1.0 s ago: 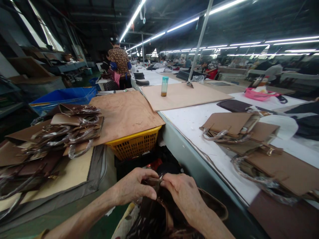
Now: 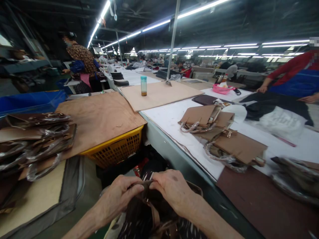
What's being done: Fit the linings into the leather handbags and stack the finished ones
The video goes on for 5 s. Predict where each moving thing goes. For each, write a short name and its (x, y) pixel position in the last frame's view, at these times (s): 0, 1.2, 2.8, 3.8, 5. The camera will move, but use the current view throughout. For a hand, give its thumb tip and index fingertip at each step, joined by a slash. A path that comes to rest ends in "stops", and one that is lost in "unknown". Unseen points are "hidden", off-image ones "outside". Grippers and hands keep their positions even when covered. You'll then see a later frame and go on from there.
brown leather handbag: (152, 214) (184, 195) (165, 210) (155, 211) (154, 219)
left hand: (144, 186)/(144, 196) (168, 183)/(179, 173) (128, 197)/(139, 201) (124, 206)/(141, 202) (122, 210)/(141, 204)
right hand: (155, 183)/(158, 189) (189, 174)/(180, 167) unknown

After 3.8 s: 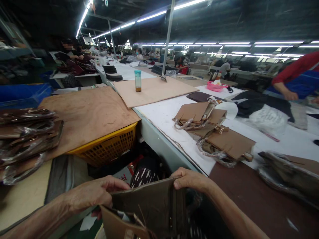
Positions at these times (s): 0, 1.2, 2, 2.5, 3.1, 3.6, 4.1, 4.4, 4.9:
brown leather handbag: (146, 211) (144, 219) (143, 220) (142, 221) (139, 227) (151, 220) (152, 225) (151, 227) (148, 230)
left hand: (111, 209)/(131, 203) (109, 214)/(131, 205) (109, 217)/(131, 210) (110, 217)/(130, 211) (106, 225)/(129, 214) (121, 206)/(137, 200) (127, 213)/(142, 207) (125, 214)/(140, 208) (125, 217)/(139, 211)
right hand: (175, 188)/(170, 191) (173, 186)/(170, 191) (166, 183)/(179, 187) (164, 182)/(179, 188) (158, 193)/(167, 202) (168, 188)/(182, 197) (161, 195)/(169, 200) (152, 195)/(160, 201) (149, 196)/(158, 205)

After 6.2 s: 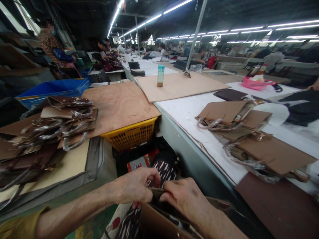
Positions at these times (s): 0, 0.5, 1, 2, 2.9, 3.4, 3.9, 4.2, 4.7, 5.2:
brown leather handbag: (167, 219) (164, 223) (163, 219) (165, 175) (163, 200) (164, 199) (162, 201) (161, 201) (157, 201) (160, 198)
left hand: (149, 200)/(160, 191) (149, 204)/(162, 183) (153, 199)/(169, 181) (143, 163)/(155, 161) (167, 176)/(173, 175) (172, 172)/(173, 175) (171, 175)/(173, 177) (169, 176)/(171, 177) (165, 178)/(167, 169) (155, 167)/(156, 174)
right hand: (162, 194)/(167, 198) (163, 195)/(161, 202) (169, 191)/(161, 193) (188, 162)/(194, 166) (183, 188)/(193, 192) (182, 187)/(196, 189) (181, 189)/(192, 189) (179, 182)/(190, 187) (173, 179)/(178, 182) (171, 173)/(177, 182)

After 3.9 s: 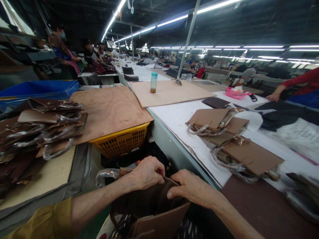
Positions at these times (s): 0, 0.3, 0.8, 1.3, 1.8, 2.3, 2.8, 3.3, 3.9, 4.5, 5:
brown leather handbag: (152, 209) (151, 209) (147, 210) (150, 206) (150, 208) (151, 211) (150, 208) (148, 210) (147, 211) (144, 212) (144, 213)
left hand: (162, 182)/(163, 183) (160, 182)/(161, 184) (156, 184)/(158, 176) (146, 174)/(147, 181) (147, 176)/(142, 185) (148, 178)/(144, 186) (141, 168)/(141, 177) (133, 185)/(138, 186) (135, 184)/(140, 186) (135, 186)/(140, 187) (137, 185)/(140, 189)
right hand: (171, 195)/(181, 194) (169, 188)/(179, 192) (163, 186)/(168, 188) (162, 179)/(167, 188) (159, 176)/(168, 187) (159, 181)/(167, 190) (155, 181)/(165, 187) (156, 181)/(164, 190) (156, 182)/(164, 194) (141, 182)/(150, 191) (144, 183)/(153, 193)

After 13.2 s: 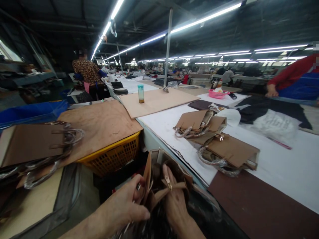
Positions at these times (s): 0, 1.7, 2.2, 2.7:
brown leather handbag: (164, 189) (161, 196) (141, 179) (121, 207)
right hand: (166, 186)/(161, 167) (184, 195)/(186, 182) (158, 154)/(156, 159) (138, 184)/(134, 194)

